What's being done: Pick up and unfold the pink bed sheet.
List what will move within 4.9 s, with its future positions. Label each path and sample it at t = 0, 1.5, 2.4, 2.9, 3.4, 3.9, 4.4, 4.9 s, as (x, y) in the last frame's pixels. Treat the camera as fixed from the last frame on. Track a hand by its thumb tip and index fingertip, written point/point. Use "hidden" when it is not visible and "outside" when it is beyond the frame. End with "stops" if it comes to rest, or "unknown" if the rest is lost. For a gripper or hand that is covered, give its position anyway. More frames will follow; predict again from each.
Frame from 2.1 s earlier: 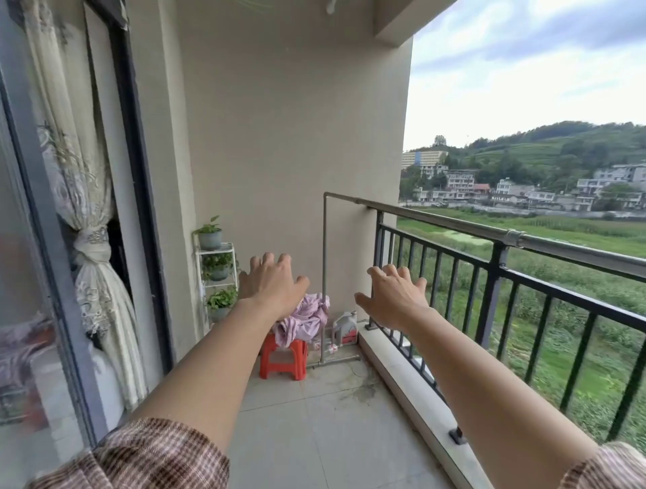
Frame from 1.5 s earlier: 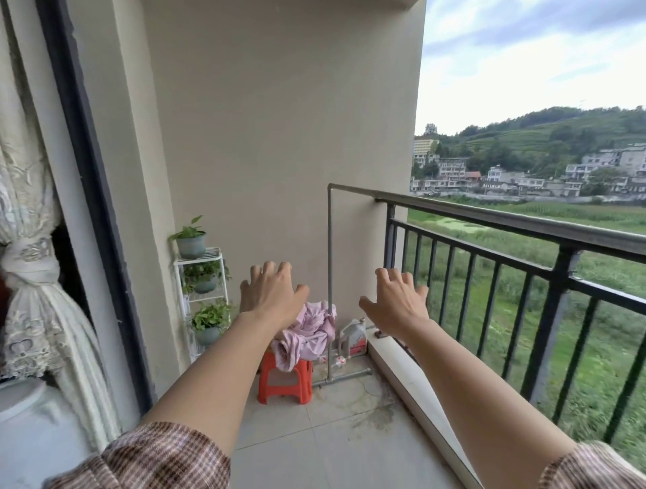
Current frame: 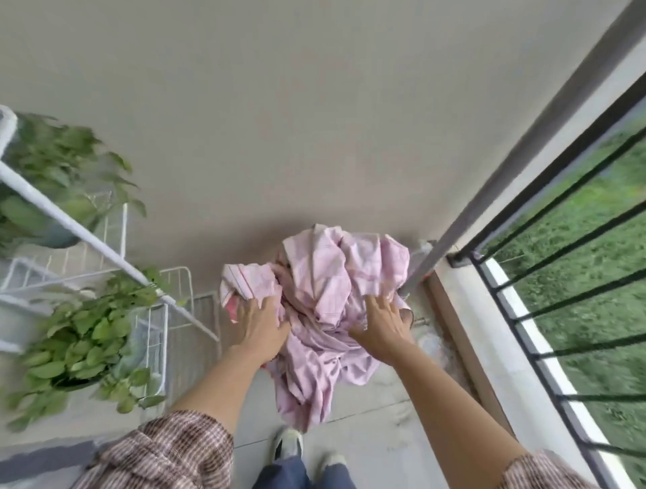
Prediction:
pink floral bed sheet: (318, 308) (329, 255) (315, 247) (286, 187) outside hidden hidden hidden
left hand: (285, 320)/(270, 302) (316, 253)/(251, 201) (242, 84)/(276, 61) outside unknown
right hand: (352, 324)/(365, 295) (374, 131)/(379, 91) (394, 249)/(422, 163) (404, 212)/(390, 207) unknown

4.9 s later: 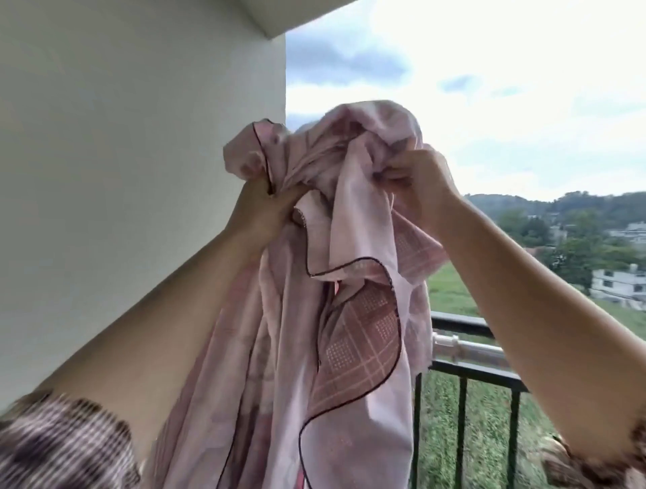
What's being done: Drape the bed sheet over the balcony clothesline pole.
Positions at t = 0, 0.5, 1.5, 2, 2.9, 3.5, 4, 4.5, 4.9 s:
pink floral bed sheet: (323, 302) (376, 392) (335, 463) (339, 431) outside outside outside outside outside
left hand: (311, 181)/(313, 181) (399, 296)/(399, 296) (286, 337)/(257, 330) (280, 272)/(280, 293) (481, 388)/(470, 385) outside outside outside outside
right hand: (382, 171)/(385, 166) (439, 282)/(439, 284) (370, 350)/(420, 365) (439, 281)/(433, 308) (577, 354)/(542, 339) (642, 362)/outside outside outside outside

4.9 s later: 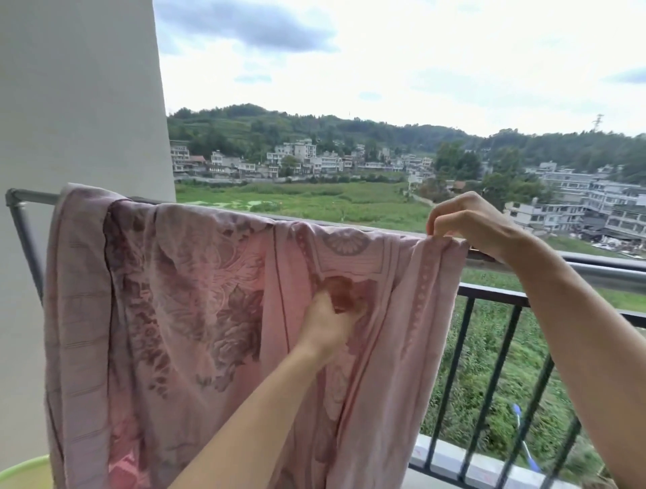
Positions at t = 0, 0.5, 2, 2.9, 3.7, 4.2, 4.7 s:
pink floral bed sheet: (247, 338) (245, 352) (284, 360) (466, 380) (507, 420) (632, 397) outside
left hand: (368, 303)/(358, 289) (322, 272)/(248, 263) (507, 356)/(445, 280) (563, 285)/(589, 279) outside outside outside
right hand: (433, 233)/(428, 242) (393, 258)/(382, 231) (505, 281)/(467, 251) (636, 246)/(637, 259) outside outside outside

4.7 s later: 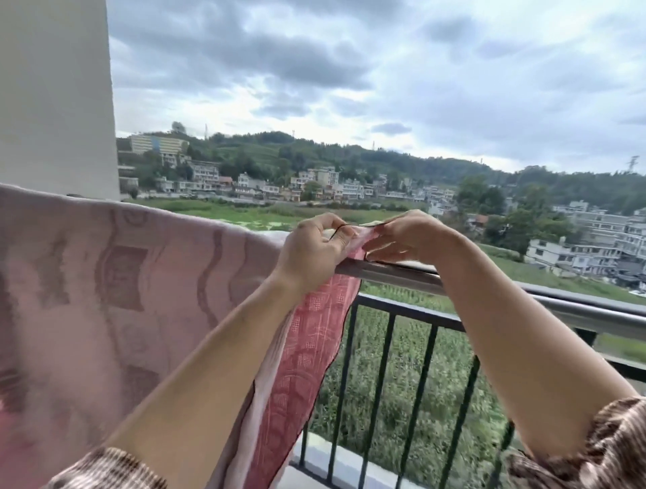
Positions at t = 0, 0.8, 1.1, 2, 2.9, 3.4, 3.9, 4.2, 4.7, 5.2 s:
pink floral bed sheet: (161, 328) (314, 390) (363, 410) (188, 363) (188, 363) (1, 235) outside outside outside outside
left hand: (352, 229)/(353, 239) (568, 347)/(569, 372) outside/(645, 417) (140, 276)/(140, 266) outside outside outside outside outside outside
right hand: (377, 235)/(367, 243) (554, 281)/(558, 283) (634, 304)/(623, 308) (204, 246)/(209, 234) outside/(1, 188) outside outside outside outside outside

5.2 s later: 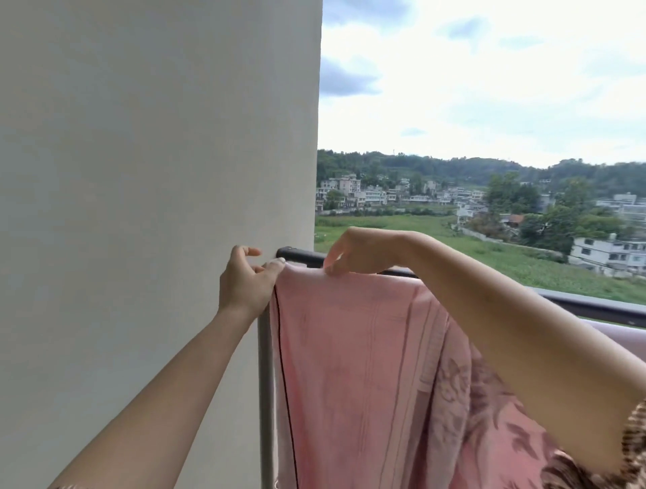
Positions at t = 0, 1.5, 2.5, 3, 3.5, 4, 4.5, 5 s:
pink floral bed sheet: (394, 388) outside outside outside hidden hidden hidden hidden
left hand: (280, 256)/(262, 255) (408, 276)/(403, 288) (568, 295)/(552, 274) outside unknown
right hand: (326, 269)/(323, 270) outside outside outside unknown

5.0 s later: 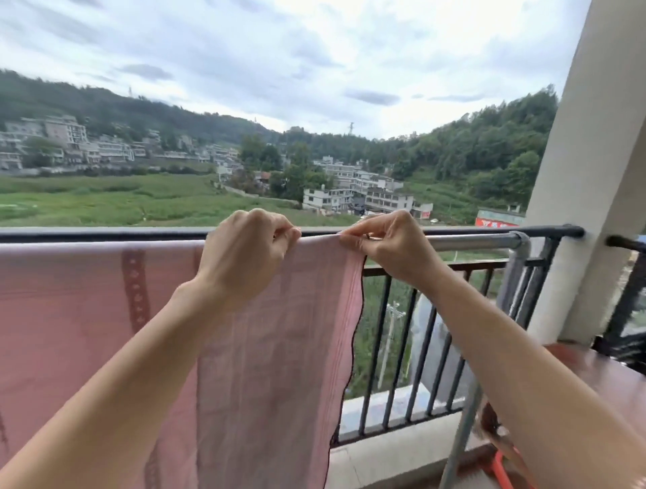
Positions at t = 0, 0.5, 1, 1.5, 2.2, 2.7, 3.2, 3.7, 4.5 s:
pink floral bed sheet: (222, 368) (297, 330) (396, 377) (362, 400) (503, 361) (547, 354) (534, 347) (556, 343) (557, 348)
left hand: (300, 226)/(297, 232) (404, 226)/(396, 229) (393, 249)/(382, 231) (381, 233)/(369, 231) (460, 226)/(447, 225) (517, 255)/(520, 249) (505, 220)/(519, 219) (526, 233)/(519, 236) (516, 246)/(512, 237)
right hand: (340, 239)/(337, 233) (418, 224)/(418, 233) (430, 237)/(416, 231) (430, 229)/(429, 242) (500, 225)/(500, 235) (513, 233)/(497, 237) (505, 238)/(489, 233) (505, 234)/(509, 227) (534, 215)/(518, 221)

